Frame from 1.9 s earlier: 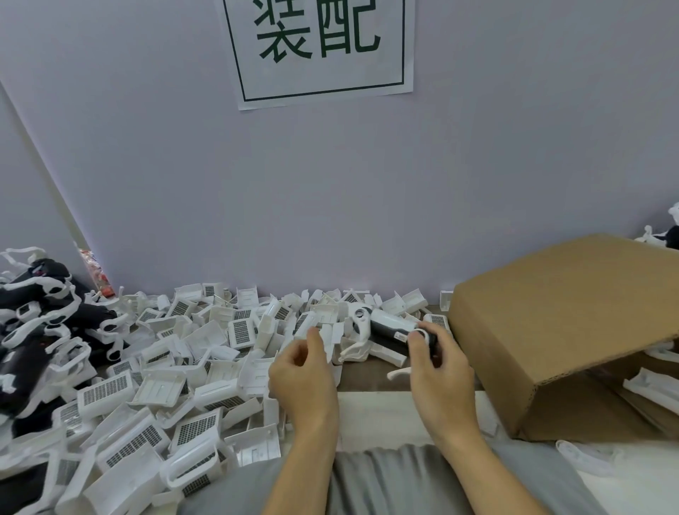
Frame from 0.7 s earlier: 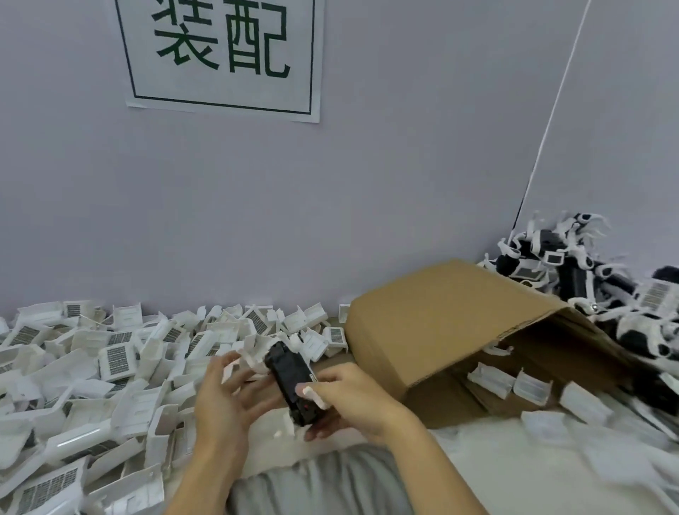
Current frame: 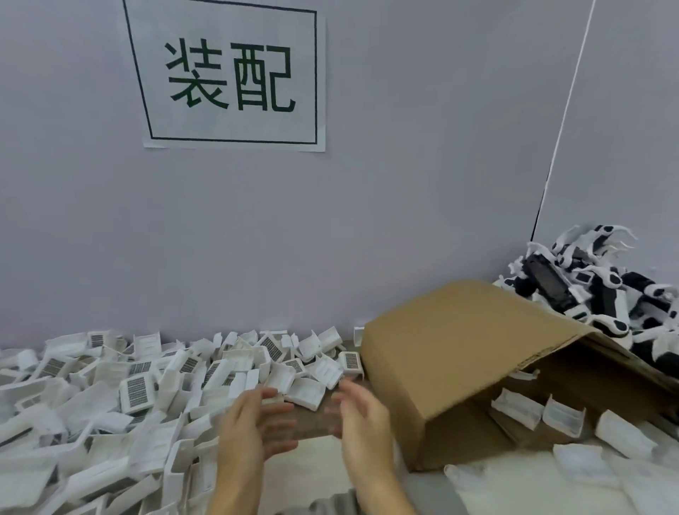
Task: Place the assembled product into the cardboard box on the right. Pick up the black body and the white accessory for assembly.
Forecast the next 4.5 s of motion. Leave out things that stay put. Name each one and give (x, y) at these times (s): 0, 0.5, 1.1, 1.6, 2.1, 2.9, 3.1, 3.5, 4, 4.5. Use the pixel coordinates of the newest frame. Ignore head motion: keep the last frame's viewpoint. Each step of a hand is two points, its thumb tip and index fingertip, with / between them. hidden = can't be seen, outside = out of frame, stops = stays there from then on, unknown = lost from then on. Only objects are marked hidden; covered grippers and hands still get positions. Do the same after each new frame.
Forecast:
black and white robot dog toy: outside outside outside outside (47, 445) (304, 400) (308, 408) (296, 396) (290, 397) (298, 397)
left hand: (257, 391)/(278, 394) (258, 398)/(262, 398) outside outside outside (289, 410)/(314, 380) (295, 406)/(318, 370) (278, 379)/(302, 385) (288, 379)/(293, 376) (299, 382)/(305, 376)
right hand: (344, 398)/(333, 381) (332, 415)/(316, 410) (309, 419)/(273, 429) (326, 418)/(306, 413) (325, 419)/(307, 414) (334, 381)/(305, 383) (317, 391)/(296, 390) (300, 417)/(298, 386) (275, 436)/(291, 390) (280, 433)/(292, 409)

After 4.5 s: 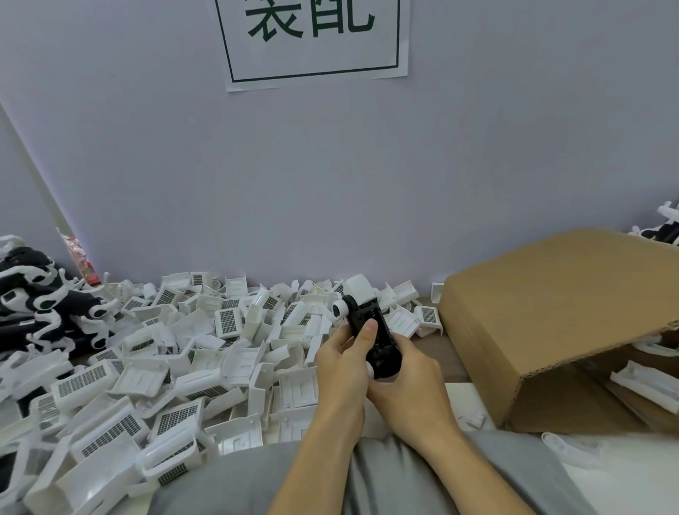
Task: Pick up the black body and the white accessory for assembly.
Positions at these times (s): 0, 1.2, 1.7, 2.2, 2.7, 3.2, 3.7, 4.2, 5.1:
black and white robot dog toy: (372, 333) (410, 341) (371, 321) (349, 342) (359, 331) stops
left hand: (373, 323)/(380, 319) (395, 364)/(419, 342) (373, 324)/(379, 315) (350, 312)/(356, 324) (337, 321)/(360, 323) (357, 322)/(369, 320) (361, 323)/(371, 314) stops
right hand: (354, 370)/(366, 349) (390, 329)/(408, 322) (397, 323)/(408, 306) (413, 332)/(395, 325) (379, 336)/(365, 331) (370, 357)/(362, 343) (372, 362)/(362, 340) (370, 354)/(361, 338) (374, 358)/(362, 337)

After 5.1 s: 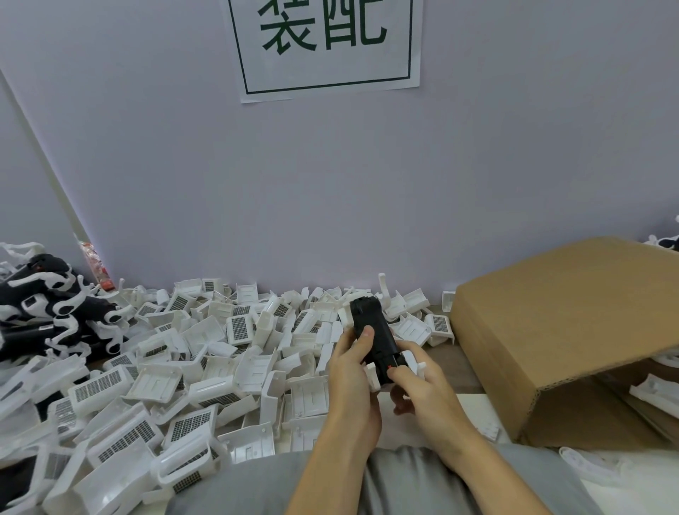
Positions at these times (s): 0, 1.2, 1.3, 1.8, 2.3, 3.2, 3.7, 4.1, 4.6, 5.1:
black and white robot dog toy: (377, 339) (370, 342) (370, 342) (376, 341) (359, 339) (333, 340) (343, 336) (358, 330) (393, 351) (390, 345)
white plastic cover with grid pattern: hidden hidden hidden hidden hidden (392, 348) (408, 352) (428, 348) (424, 340) (414, 340)
left hand: (374, 332)/(382, 322) (363, 330)/(373, 323) (364, 330)/(374, 323) (369, 330)/(378, 322) (345, 326)/(370, 325) (337, 328)/(329, 332) (343, 327)/(332, 335) (387, 331)/(369, 333) (391, 342)/(392, 335) (384, 344)/(386, 321)
right hand: (386, 368)/(374, 346) (385, 368)/(372, 353) (386, 370)/(372, 353) (389, 368)/(378, 356) (396, 374)/(379, 335) (385, 381)/(383, 380) (417, 358)/(409, 348) (437, 333)/(422, 307) (411, 326)/(429, 295) (402, 339)/(413, 326)

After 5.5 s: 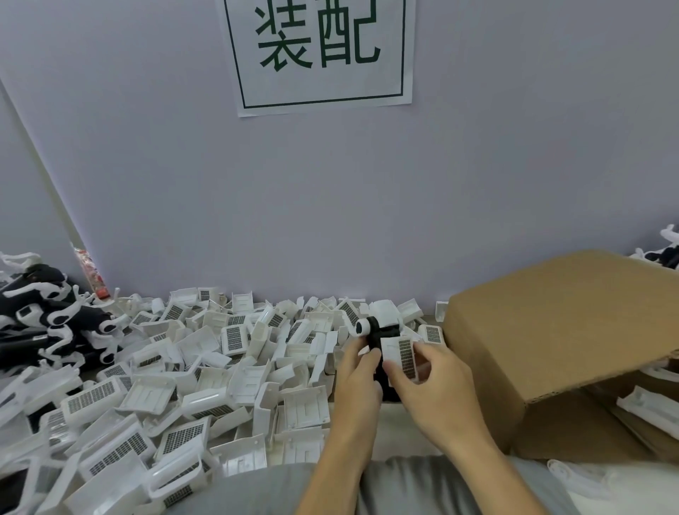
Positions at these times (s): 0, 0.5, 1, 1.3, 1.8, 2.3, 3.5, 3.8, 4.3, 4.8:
black and white robot dog toy: (383, 355) (391, 350) (392, 351) (387, 352) (389, 361) (393, 370) (398, 361) (396, 353) (395, 349) (378, 341)
white plastic cover with grid pattern: (399, 358) (401, 353) (404, 356) (398, 358) (390, 362) (392, 371) (398, 355) (395, 348) (393, 347) (378, 332)
left hand: (377, 351)/(388, 329) (390, 348)/(399, 338) (386, 342)/(394, 334) (384, 341)/(388, 336) (392, 345)/(385, 339) (378, 339)/(393, 359) (394, 347)/(406, 350) (384, 342)/(406, 367) (387, 346)/(409, 365) (351, 334)/(387, 341)
right hand: (386, 356)/(391, 354) (388, 348)/(403, 349) (388, 352)/(398, 360) (382, 355)/(393, 358) (397, 340)/(379, 353) (395, 341)/(379, 360) (407, 335)/(392, 379) (401, 348)/(386, 364) (402, 348)/(395, 349) (369, 365)/(395, 324)

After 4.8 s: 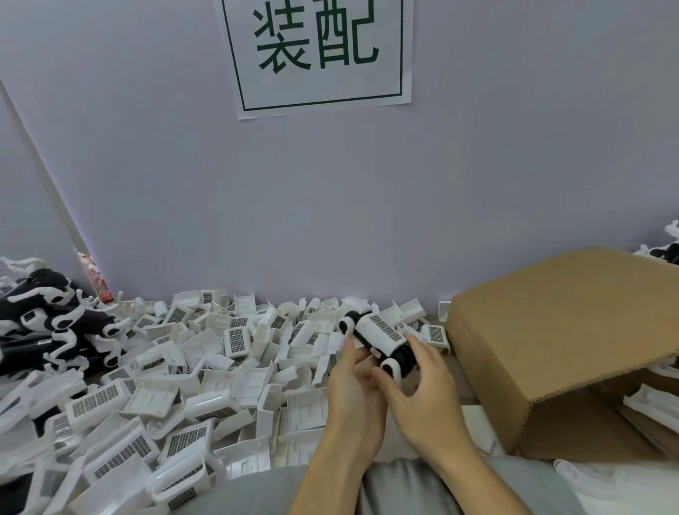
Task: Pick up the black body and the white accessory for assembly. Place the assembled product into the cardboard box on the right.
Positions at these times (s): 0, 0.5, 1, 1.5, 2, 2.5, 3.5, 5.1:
black and white robot dog toy: (381, 342) (405, 343) (401, 346) (405, 350) (405, 355) (376, 366) (472, 242) hidden
white plastic cover with grid pattern: (381, 332) (408, 329) hidden hidden hidden hidden hidden hidden
left hand: (353, 335)/(390, 342) (336, 339)/(334, 332) (377, 336)/(365, 317) (368, 339)/(388, 332) (375, 325)/(386, 336) (344, 338)/(366, 343) (360, 371)/(381, 368) unknown
right hand: (372, 366)/(397, 325) (441, 337)/(429, 332) (438, 342)/(406, 348) (441, 342)/(423, 334) (441, 340)/(410, 346) (389, 369)/(368, 392) (474, 261)/(451, 259) unknown

